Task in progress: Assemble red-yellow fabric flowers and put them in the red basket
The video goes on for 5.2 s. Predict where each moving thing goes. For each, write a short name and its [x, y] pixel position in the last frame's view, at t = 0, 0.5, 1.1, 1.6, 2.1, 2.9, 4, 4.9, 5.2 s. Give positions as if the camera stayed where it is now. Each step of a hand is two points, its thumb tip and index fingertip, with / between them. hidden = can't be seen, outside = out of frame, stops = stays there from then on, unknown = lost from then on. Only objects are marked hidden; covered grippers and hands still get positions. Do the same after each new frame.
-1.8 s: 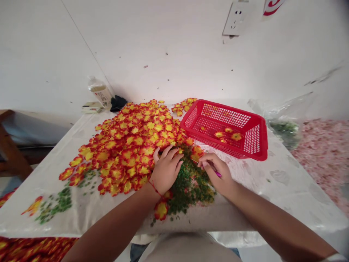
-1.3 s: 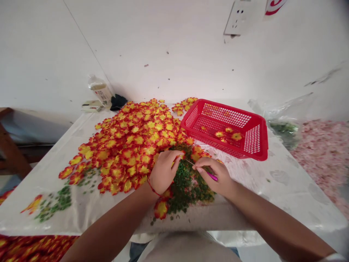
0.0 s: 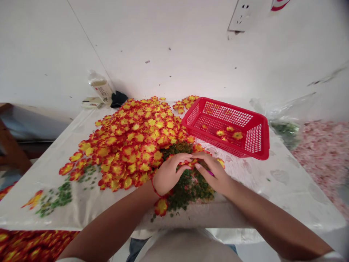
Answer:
pink-handled needle tool: [207, 170] [215, 170] [215, 174] [212, 175] [209, 174] [201, 172] [216, 169] [214, 172] [213, 173]
red-yellow fabric flower: [191, 163] [198, 165] [199, 169] [199, 169] [196, 168] [194, 169] [204, 167] [202, 170] [202, 171]
red-yellow fabric petal: hidden [179, 161] [184, 153] [186, 155] [186, 157] hidden hidden hidden hidden
left hand: [187, 165]/[191, 157] [186, 160]/[182, 150] [182, 156]/[182, 155] [182, 157]/[176, 154] [184, 157]/[176, 153] [186, 168]/[190, 169] [187, 165]/[189, 160] [180, 157]/[183, 154] [182, 159]/[185, 159]
right hand: [195, 165]/[190, 158] [205, 163]/[200, 162] [205, 167]/[199, 167] [203, 171]/[200, 165] [198, 172]/[195, 165] [193, 174]/[187, 164] [209, 164]/[201, 164] [204, 167]/[198, 168] [203, 167]/[197, 168]

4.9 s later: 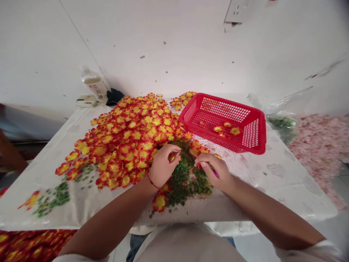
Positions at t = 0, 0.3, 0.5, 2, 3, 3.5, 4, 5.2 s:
pink-handled needle tool: [210, 167] [210, 168] [210, 169] [209, 173] [211, 164] [206, 161] [199, 156] [199, 156]
red-yellow fabric flower: [199, 166] [199, 167] [199, 167] [197, 172] [198, 166] [196, 164] [190, 156] [192, 156]
left hand: [177, 154]/[180, 151] [180, 156]/[182, 155] [183, 161]/[183, 160] [184, 158]/[184, 156] [188, 163]/[185, 161] [188, 163]/[189, 164] [183, 157]/[178, 161] [183, 156]/[186, 156]
right hand: [201, 163]/[195, 164] [200, 163]/[194, 164] [199, 163]/[194, 164] [198, 172]/[193, 173] [202, 160]/[196, 160] [200, 159]/[199, 159] [196, 154]/[198, 158] [198, 155]/[198, 156]

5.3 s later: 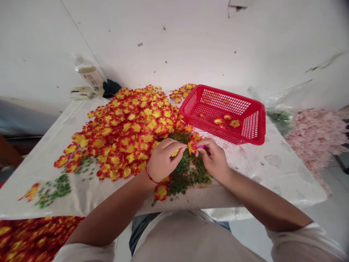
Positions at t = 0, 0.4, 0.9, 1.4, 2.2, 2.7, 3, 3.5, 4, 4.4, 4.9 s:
pink-handled needle tool: [199, 147] [199, 151] [200, 155] [201, 156] [200, 156] [201, 156] [201, 156] [202, 153] [203, 156] stops
red-yellow fabric flower: [191, 147] [192, 149] [192, 151] [194, 153] [194, 153] [195, 154] [195, 154] [196, 151] [196, 153] stops
small bunch of fabric petals: [174, 153] [176, 155] [173, 153] [174, 153] [174, 154] [175, 155] [176, 155] [174, 156] [174, 158] [175, 159] [175, 161]
left hand: [184, 147]/[187, 148] [185, 150]/[189, 151] [187, 151]/[188, 156] [186, 153]/[191, 155] [190, 153]/[190, 155] [188, 153]/[189, 156] [189, 152]/[190, 156] [188, 152]/[191, 150] [187, 152]/[190, 155] [190, 153]/[193, 155] [190, 153]/[194, 154]
right hand: [198, 146]/[196, 147] [203, 151]/[196, 153] [206, 154]/[193, 154] [206, 155]/[194, 156] [204, 158]/[194, 156] [204, 156]/[195, 158] [202, 153]/[198, 158] [200, 153]/[199, 155] [203, 154]/[200, 157] [206, 155]/[200, 158] [208, 156]/[200, 159]

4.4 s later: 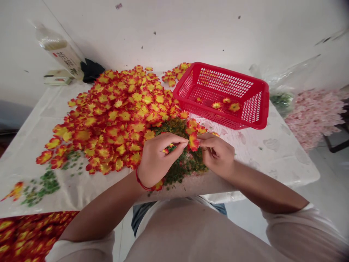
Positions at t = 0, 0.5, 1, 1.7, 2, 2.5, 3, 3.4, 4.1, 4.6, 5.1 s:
pink-handled needle tool: [201, 146] [202, 146] [202, 142] [245, 103] [250, 94] [232, 130] [206, 138] [207, 138] [210, 140] [209, 143] [216, 152]
red-yellow fabric flower: [194, 143] [195, 143] [196, 139] [232, 103] [230, 108] stops
small bunch of fabric petals: [168, 149] [168, 151] [167, 147] [166, 140] [170, 142] [171, 141] hidden hidden hidden hidden [173, 141]
left hand: [185, 142]/[189, 144] [185, 142]/[189, 144] [187, 142]/[191, 142] [178, 135]/[182, 135] [179, 137]/[184, 136] [178, 137]/[180, 131] [183, 136]/[184, 135] [183, 136]/[182, 136] [180, 137]/[182, 133] [184, 141]/[184, 142] [184, 137]/[184, 141]
right hand: [203, 143]/[196, 148] [205, 144]/[196, 148] [197, 139]/[196, 143] [236, 102]/[238, 100] [242, 91]/[240, 97] [218, 119]/[221, 115] [193, 132]/[196, 131] [192, 133]/[197, 134] [194, 135]/[198, 137] [193, 138]/[196, 139] [204, 148]/[203, 147]

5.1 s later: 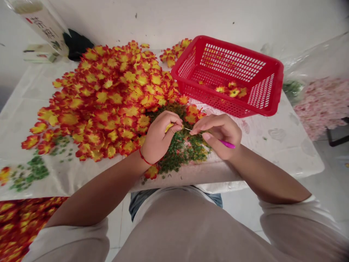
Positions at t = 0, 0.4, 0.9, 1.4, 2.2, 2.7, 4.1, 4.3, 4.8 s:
pink-handled needle tool: [217, 140] [215, 139] [211, 135] [217, 127] [220, 130] [217, 138] [209, 129] [212, 129] [216, 135]
red-yellow fabric flower: hidden hidden hidden hidden [179, 123] [183, 125] [197, 128] [200, 128] [201, 132]
left hand: [181, 124]/[181, 128] [183, 126]/[183, 129] [185, 127]/[183, 130] [170, 131]/[173, 121] [177, 125]/[177, 121] [179, 126]/[180, 123] [168, 132]/[173, 124] [164, 130]/[169, 122] [170, 123]/[172, 118]
right hand: [203, 135]/[202, 133] [199, 135]/[198, 134] [194, 129]/[191, 128] [203, 116]/[199, 124] [205, 121]/[204, 126] [202, 134]/[198, 136] [209, 121]/[197, 121] [208, 123]/[198, 121] [207, 133]/[200, 127]

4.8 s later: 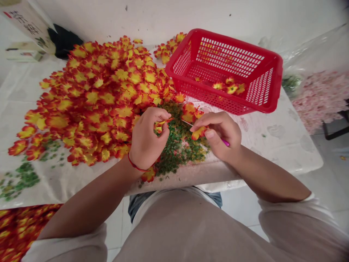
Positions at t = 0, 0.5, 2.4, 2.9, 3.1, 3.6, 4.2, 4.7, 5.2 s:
pink-handled needle tool: [214, 135] [209, 141] [218, 133] [218, 133] [216, 135] [215, 138] [214, 138] [215, 141] [214, 138]
small bunch of fabric petals: [160, 126] [176, 127] hidden hidden hidden hidden hidden hidden hidden
red-yellow fabric flower: [198, 132] [192, 135] [205, 131] [202, 131] [201, 134] [199, 137] stops
left hand: [166, 123]/[168, 118] [173, 123]/[166, 115] [176, 130]/[179, 128] [177, 128]/[179, 128] [177, 128]/[181, 126] [175, 127]/[181, 123] [178, 127]/[180, 127] [186, 130]/[182, 132] [185, 134]/[186, 129]
right hand: [204, 134]/[196, 128] [194, 143]/[188, 133] [213, 122]/[202, 129] [209, 123]/[200, 130] [207, 126]/[197, 133] [202, 130]/[195, 137] [201, 131]/[195, 137] [203, 136]/[195, 140] [205, 130]/[195, 136]

